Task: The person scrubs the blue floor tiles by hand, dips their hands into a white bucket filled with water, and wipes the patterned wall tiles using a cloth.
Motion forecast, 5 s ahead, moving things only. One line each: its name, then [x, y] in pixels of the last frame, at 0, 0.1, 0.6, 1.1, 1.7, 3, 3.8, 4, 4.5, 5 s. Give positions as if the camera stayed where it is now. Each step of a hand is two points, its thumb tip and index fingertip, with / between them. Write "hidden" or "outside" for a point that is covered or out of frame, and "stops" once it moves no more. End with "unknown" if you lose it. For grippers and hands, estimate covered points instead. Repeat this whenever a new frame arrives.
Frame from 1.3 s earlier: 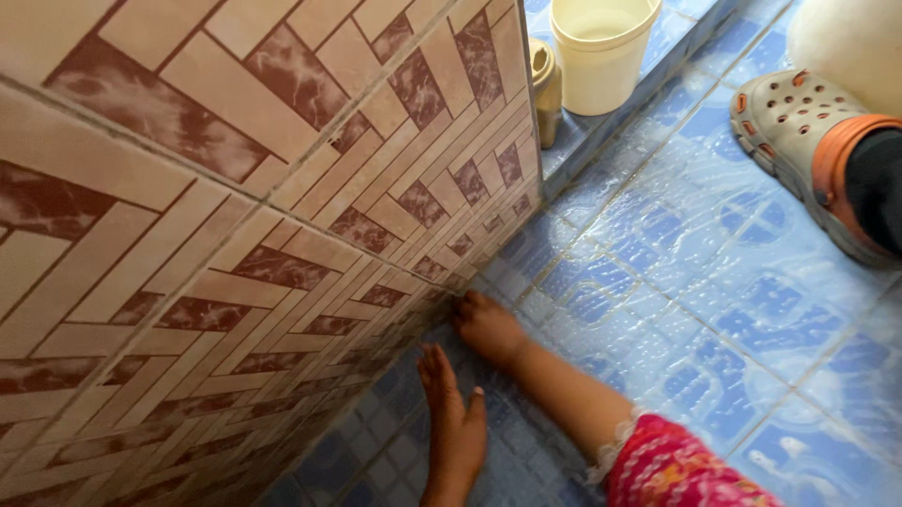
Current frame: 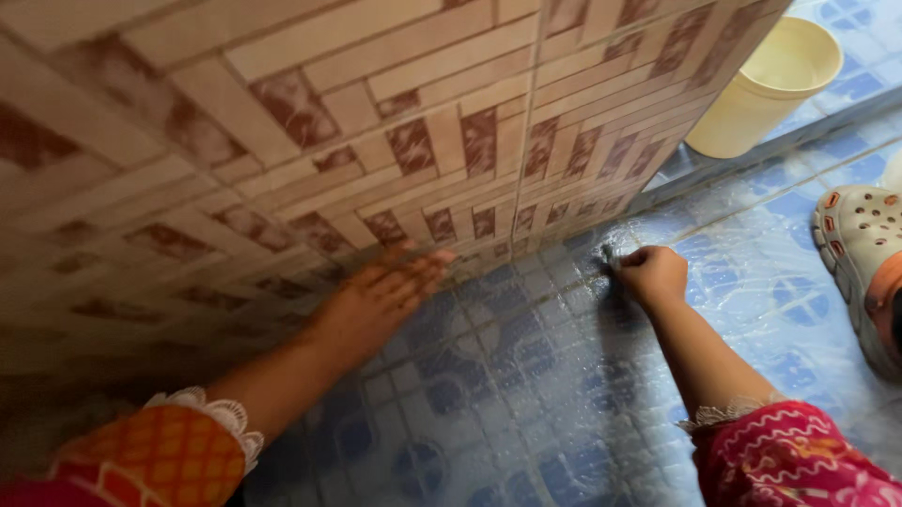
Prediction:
grey scrubbing cloth: [609, 261] [583, 258] [529, 235] [529, 251] [526, 250] [562, 235] [584, 230] [581, 214] [603, 203] [602, 199]
left hand: [400, 308]/[442, 268] [400, 318]/[446, 281] [391, 328]/[429, 286] [388, 348]/[430, 298] [396, 350]/[435, 302] [399, 344]/[438, 294] [394, 340]/[438, 292] [390, 344]/[433, 297] [395, 330]/[435, 280] [395, 327]/[437, 281]
right hand: [619, 267]/[625, 266] [592, 249]/[589, 245] [539, 240]/[543, 235] [530, 248]/[536, 246] [533, 244]/[536, 245] [561, 231]/[564, 235] [588, 228]/[594, 228] [594, 212]/[601, 219] [620, 197]/[623, 203] [617, 192]/[625, 196]

